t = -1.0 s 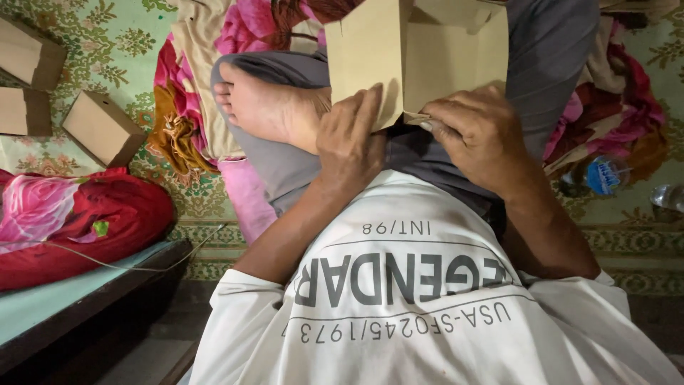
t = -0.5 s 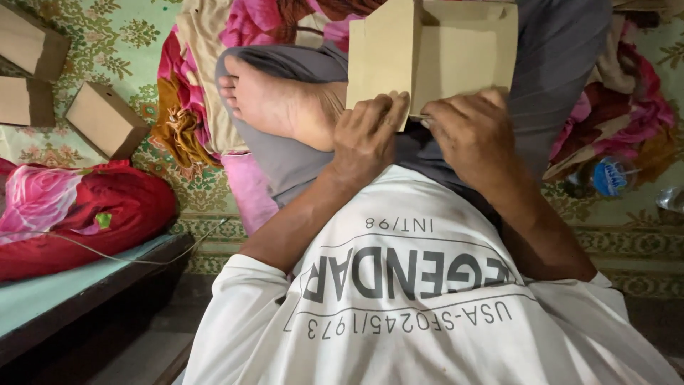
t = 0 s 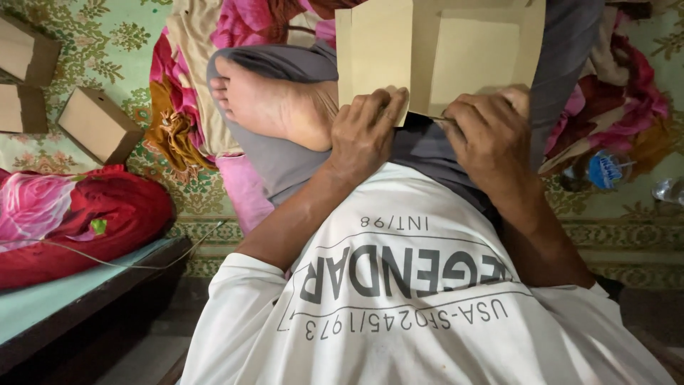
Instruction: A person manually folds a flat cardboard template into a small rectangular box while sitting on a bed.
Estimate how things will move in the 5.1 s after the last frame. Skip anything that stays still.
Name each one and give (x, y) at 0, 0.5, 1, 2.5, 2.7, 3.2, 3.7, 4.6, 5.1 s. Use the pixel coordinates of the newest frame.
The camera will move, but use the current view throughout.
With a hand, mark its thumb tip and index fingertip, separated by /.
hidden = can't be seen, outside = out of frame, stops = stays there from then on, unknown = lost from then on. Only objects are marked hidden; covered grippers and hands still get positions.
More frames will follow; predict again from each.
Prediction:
tan cardboard box template: (436, 56) (439, 55) (454, 50) (453, 58) (450, 60) (451, 63) (454, 62) (420, 75) (421, 70)
left hand: (390, 111)/(406, 90) (395, 112)/(409, 94) (412, 102)/(420, 89) (429, 117)/(432, 110) (431, 118)/(437, 109) (428, 112)/(433, 99) (461, 103)/(466, 96) (454, 108)/(458, 115) (419, 104)/(425, 102)
right hand: (440, 112)/(446, 111) (446, 110)/(450, 106) (479, 101)/(481, 94) (490, 98)/(493, 99) (502, 95)/(494, 102) (492, 105)/(487, 108) (481, 116)/(484, 118) (467, 115)/(472, 139) (474, 103)/(466, 120)

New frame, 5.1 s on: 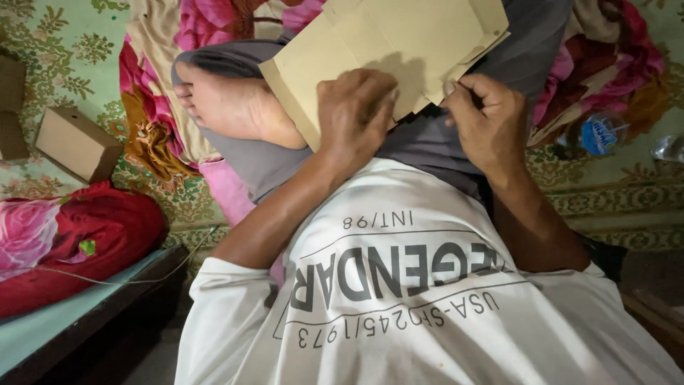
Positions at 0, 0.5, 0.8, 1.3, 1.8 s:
tan cardboard box template: (389, 56) (393, 50) (402, 55) (395, 45) (345, 50)
left hand: (390, 93)/(396, 89) (357, 114)/(360, 100) (320, 99)/(318, 76) (356, 115)/(323, 80) (322, 162)/(304, 116)
right hand: (450, 85)/(444, 103) (458, 75)/(450, 87) (474, 74)/(469, 85) (474, 56)/(474, 77) (401, 86)/(399, 106)

